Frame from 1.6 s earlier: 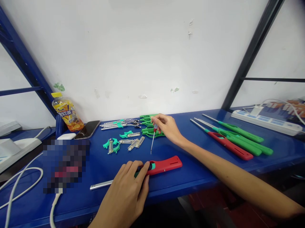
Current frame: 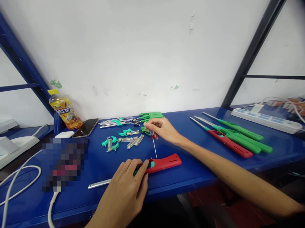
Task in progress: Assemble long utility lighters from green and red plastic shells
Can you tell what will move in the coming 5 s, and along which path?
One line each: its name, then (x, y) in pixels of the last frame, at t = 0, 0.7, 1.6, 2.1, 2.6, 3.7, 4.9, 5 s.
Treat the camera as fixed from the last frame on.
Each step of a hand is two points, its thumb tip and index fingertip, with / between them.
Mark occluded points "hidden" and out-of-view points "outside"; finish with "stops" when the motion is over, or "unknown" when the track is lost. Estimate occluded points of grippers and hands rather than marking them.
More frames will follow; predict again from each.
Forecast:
small screwdriver with clear and red handle: (153, 137) (153, 137) (152, 135) (157, 131) (155, 142) (173, 138) stops
tiny metal screw: (151, 158) (153, 158) (150, 155) (149, 155) (149, 155) (171, 150) stops
right hand: (145, 124)/(146, 131) (145, 123)/(147, 130) (147, 120)/(148, 127) (151, 114)/(150, 122) (150, 159)/(148, 152) (172, 150)/(175, 155) (170, 151)/(173, 152) (170, 151)/(174, 151)

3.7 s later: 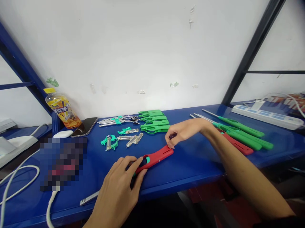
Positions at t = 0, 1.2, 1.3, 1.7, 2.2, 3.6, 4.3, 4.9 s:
right hand: (171, 147)/(175, 153) (169, 149)/(173, 149) (170, 149)/(174, 149) (169, 151)/(173, 147) (169, 151)/(173, 147) (165, 114)/(177, 117) (167, 115)/(177, 118) (167, 117)/(177, 121)

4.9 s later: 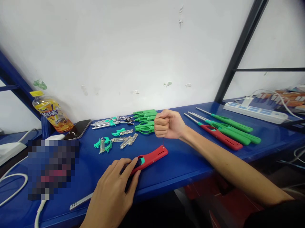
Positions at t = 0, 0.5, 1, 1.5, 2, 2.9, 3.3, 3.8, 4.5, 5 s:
right hand: (158, 117)/(169, 120) (158, 120)/(169, 123) (153, 115)/(167, 123) (163, 119)/(162, 127) (169, 122)/(166, 130) (162, 129)/(167, 121) (165, 119)/(162, 131) (162, 121)/(162, 123) (165, 116)/(162, 129) (164, 123)/(163, 123)

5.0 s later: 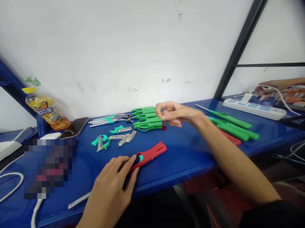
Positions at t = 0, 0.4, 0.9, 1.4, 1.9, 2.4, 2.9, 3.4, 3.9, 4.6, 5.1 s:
right hand: (162, 120)/(161, 120) (162, 121)/(166, 119) (162, 112)/(160, 124) (163, 118)/(159, 122) (161, 121)/(160, 117) (158, 119)/(164, 117) (154, 122)/(163, 117) (159, 114)/(156, 128) (162, 122)/(158, 125) (164, 122)/(159, 128) (160, 123)/(163, 120)

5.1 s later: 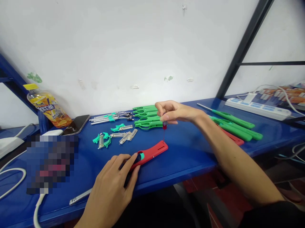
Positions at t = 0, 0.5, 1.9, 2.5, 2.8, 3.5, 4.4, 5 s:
red long utility lighter: (141, 158) (141, 159) (141, 159) (140, 161) (128, 150) (128, 130) (133, 114) (131, 115)
small screwdriver with clear and red handle: (165, 127) (164, 129) (159, 119) (154, 133) (137, 130) hidden hidden hidden
left hand: (136, 167)/(139, 154) (136, 166)/(139, 154) (136, 166)/(138, 154) (138, 168)/(139, 167) (126, 153)/(129, 152) (122, 131)/(126, 119) (165, 156)/(135, 115) (168, 160)/(134, 114)
right hand: (162, 121)/(165, 118) (163, 121)/(162, 123) (158, 108)/(159, 112) (158, 138)/(164, 132) (149, 154)/(139, 141) (153, 152)/(128, 129) (142, 138)/(141, 128) (139, 140)/(134, 125)

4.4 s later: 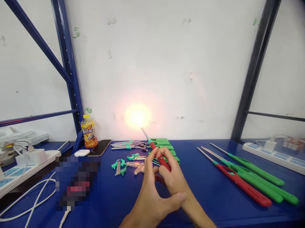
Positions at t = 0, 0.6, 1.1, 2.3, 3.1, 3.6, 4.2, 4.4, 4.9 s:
red long utility lighter: (154, 148) (153, 148) (154, 148) (160, 148) (157, 148) (158, 150) (159, 148) (163, 147) (215, 166)
left hand: (180, 194)/(155, 148) (183, 199)/(155, 147) (184, 197)/(161, 151) (185, 191)/(164, 151) (189, 200)/(162, 151) (186, 192)/(165, 155) (187, 196)/(166, 152) (186, 192)/(167, 153) (175, 174)/(173, 169)
right hand: (160, 171)/(159, 161) (157, 172)/(154, 157) (157, 171)/(151, 155) (163, 164)/(157, 157) (161, 168)/(156, 161) (164, 167)/(160, 167) (161, 167)/(153, 160) (168, 165)/(159, 159) (224, 174)/(206, 167)

